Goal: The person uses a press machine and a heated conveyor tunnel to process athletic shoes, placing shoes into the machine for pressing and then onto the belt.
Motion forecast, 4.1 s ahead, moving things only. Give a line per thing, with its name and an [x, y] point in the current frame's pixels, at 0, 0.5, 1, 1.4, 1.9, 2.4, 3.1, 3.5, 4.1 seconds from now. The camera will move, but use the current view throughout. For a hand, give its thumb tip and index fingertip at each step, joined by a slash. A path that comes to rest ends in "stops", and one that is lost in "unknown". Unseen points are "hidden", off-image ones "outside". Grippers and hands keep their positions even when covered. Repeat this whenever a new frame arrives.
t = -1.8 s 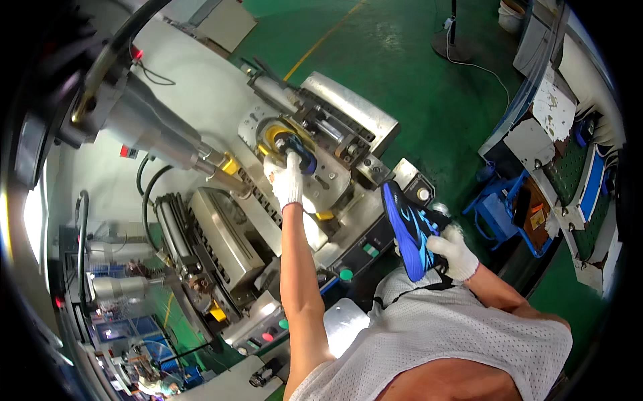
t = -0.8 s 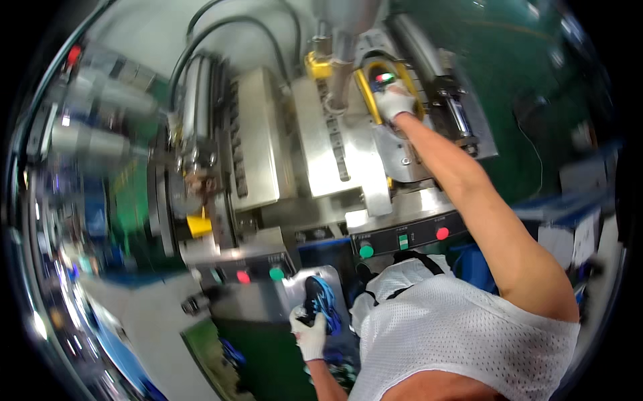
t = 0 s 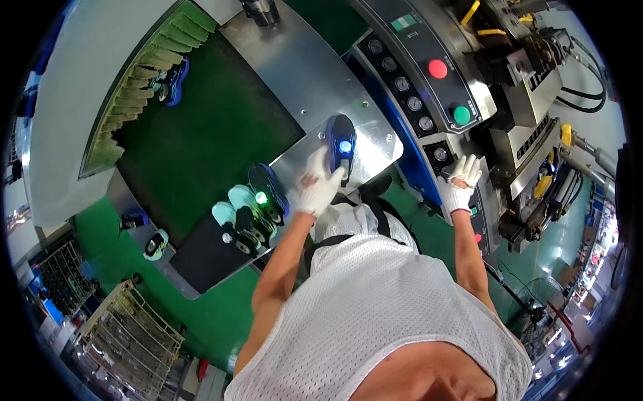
black and blue sneaker: [342, 146] [334, 144] [418, 207] [437, 353] [413, 378] [457, 361] stops
black and blue sneaker: [268, 192] [263, 192] [419, 185] [453, 342] [455, 375] [434, 387] stops
black and blue sneaker: [175, 81] [175, 81] [175, 81] [175, 81] [175, 81] [175, 81] [154, 85] [194, 101] [453, 152]
left hand: [341, 170]/[323, 148] [276, 201]/[253, 193] [393, 195]/[401, 167] [436, 316]/[456, 307] [440, 353]/[451, 349] [389, 211]/[385, 201] [157, 84]/[146, 78] [211, 115]/[198, 109] [378, 133]/[390, 97]
right hand: [444, 175]/[465, 156] [325, 157]/[347, 140] [408, 205]/[420, 198] [428, 342]/[424, 341] [411, 371]/[403, 376] [432, 274]/[428, 265] [406, 233]/[412, 231] [379, 188]/[383, 182] [425, 152]/[392, 140]

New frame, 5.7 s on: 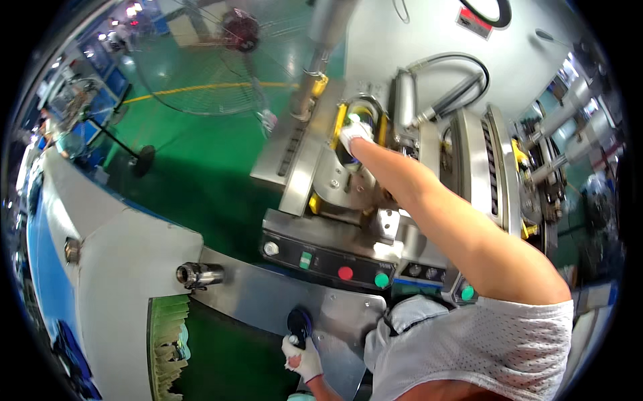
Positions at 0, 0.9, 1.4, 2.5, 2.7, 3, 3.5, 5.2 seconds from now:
black and blue sneaker: hidden hidden hidden hidden [532, 198] [532, 198] [485, 181] [348, 318]
black and blue sneaker: [356, 135] [357, 152] hidden hidden hidden hidden hidden hidden
black and blue sneaker: [299, 329] [286, 301] [285, 311] stops
mint green sneaker: [182, 343] [182, 343] [177, 332] [414, 380] [495, 354] [537, 301] [547, 303] [507, 209]
left hand: [305, 345]/[286, 343] [296, 301]/[282, 297] [183, 330]/[169, 329] [395, 382]/[392, 341] [494, 353]/[483, 299] [521, 241]/[516, 218] [488, 184]/[475, 166] [314, 328]/[284, 320]
right hand: [337, 131]/[337, 134] [378, 258]/[376, 224] [399, 309]/[403, 279] [419, 356]/[397, 356] [478, 348]/[460, 329] [522, 321]/[517, 298] [541, 321]/[533, 304] [402, 313]/[412, 280]

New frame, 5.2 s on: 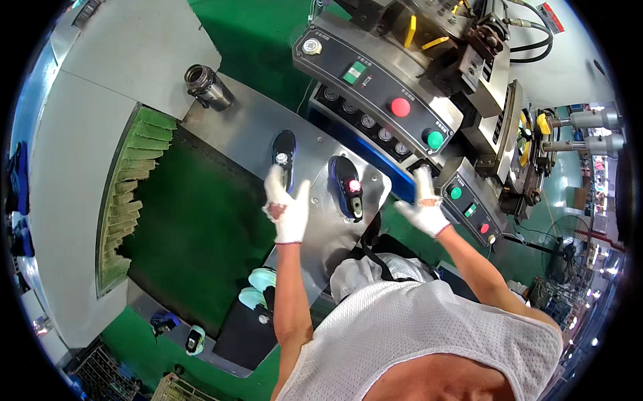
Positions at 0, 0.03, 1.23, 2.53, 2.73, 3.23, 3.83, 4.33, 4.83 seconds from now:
black and blue sneaker: [348, 187] [348, 187] [495, 352] hidden hidden hidden hidden hidden [525, 351]
black and blue sneaker: [283, 160] [283, 160] [476, 307] hidden hidden hidden hidden hidden hidden
left hand: [312, 184]/[280, 168] [304, 179]/[271, 164] [469, 311]/[477, 290] [242, 205]/[231, 199] [238, 220]/[228, 212] [132, 182]/[129, 187] [131, 242]/[130, 250] [170, 253]/[162, 254] [293, 220]/[279, 204]
right hand: [400, 203]/[419, 171] [388, 207]/[407, 173] [474, 343]/[470, 342] [430, 241]/[432, 230] [388, 227]/[393, 215] [262, 179]/[250, 155] [270, 178]/[252, 153] [252, 181]/[246, 155] [355, 226]/[348, 201]

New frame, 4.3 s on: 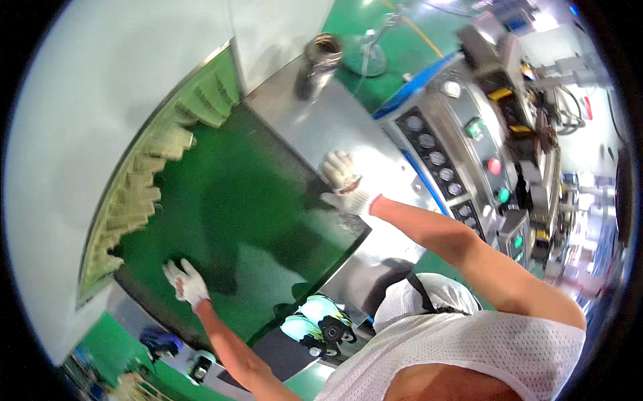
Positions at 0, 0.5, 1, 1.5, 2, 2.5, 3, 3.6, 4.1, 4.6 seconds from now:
black and blue sneaker: hidden [511, 87] [511, 87] [475, 75] [434, 156] [384, 188] [393, 201] stops
left hand: [181, 262]/[168, 262] [381, 247]/[365, 228] [503, 99]/[501, 75] [481, 65]/[477, 51] [423, 162]/[415, 134] [394, 200]/[376, 189] [400, 255]/[381, 247] [330, 334]/[313, 325] [319, 302]/[311, 292] [411, 283]/[406, 267]
right hand: [326, 195]/[326, 163] [462, 260]/[447, 235] [545, 248]/[537, 226] [537, 241]/[529, 218] [515, 228]/[501, 211] [525, 235]/[510, 222] [508, 234]/[488, 222] [494, 240]/[479, 231] [500, 258]/[490, 246] [537, 233]/[534, 223]

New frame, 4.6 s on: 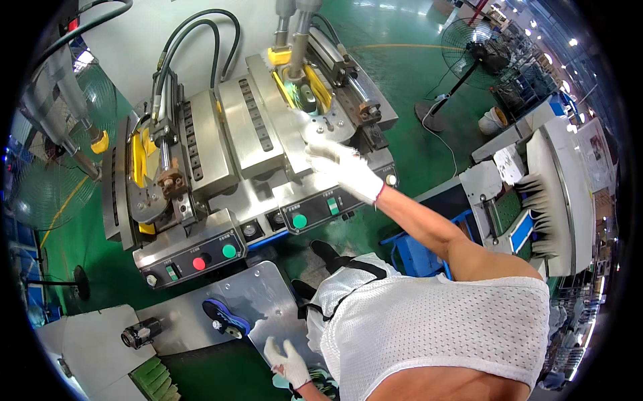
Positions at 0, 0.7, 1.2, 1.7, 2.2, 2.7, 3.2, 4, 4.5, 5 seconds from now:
mint green sneaker: [304, 95] [304, 88] [310, 191] [276, 360] [282, 366] [282, 366] [282, 366] [305, 340] [428, 276] [534, 203]
mint green sneaker: [296, 379] [296, 379] [296, 379] [296, 379] [293, 374] [295, 345] [280, 315] [309, 316] [438, 267] [517, 252]
left hand: [286, 344]/[271, 340] [373, 356]/[366, 365] [330, 395]/outside [314, 400]/[310, 398] [306, 365]/[299, 379] [315, 348]/[300, 350] [313, 333]/[302, 331] [309, 335]/[294, 333] [397, 290]/[383, 271] [508, 216]/[507, 204]
right hand: [313, 163]/[310, 149] [297, 80]/[294, 79] [327, 159]/[315, 155] [292, 345]/[279, 328] [331, 304]/[320, 284] [335, 312]/[321, 293] [290, 323]/[287, 299] [319, 321]/[318, 315] [443, 287]/[437, 270] [516, 254]/[519, 259]

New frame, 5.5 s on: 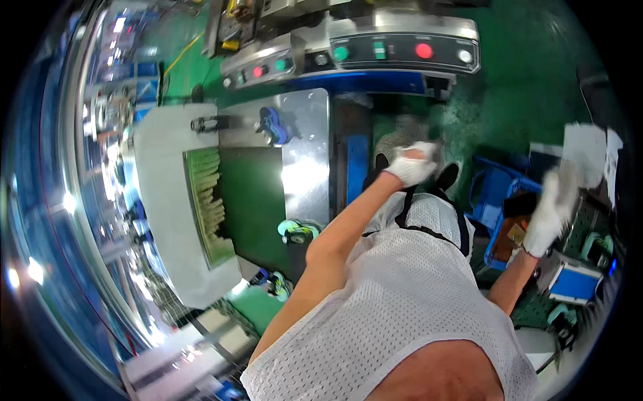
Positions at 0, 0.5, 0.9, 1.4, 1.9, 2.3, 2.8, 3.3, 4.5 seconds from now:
black and blue sneaker: [272, 125] [272, 125] [268, 128] [253, 134] [256, 127] stops
left hand: [432, 164]/[431, 149] [310, 177]/[296, 176] [284, 130]/[266, 131] [261, 139]/[251, 135] [337, 187]/[333, 188] [344, 179]/[339, 182] [305, 221]/[298, 225] [307, 220]/[297, 228] [282, 231]/[277, 232]
right hand: [553, 174]/[575, 163] [409, 125]/[420, 103] [373, 137]/[391, 118] [344, 121]/[360, 103] [324, 127]/[330, 112] [389, 119]/[399, 109] [354, 127]/[358, 114] [305, 194]/[294, 183] [401, 142]/[405, 134]

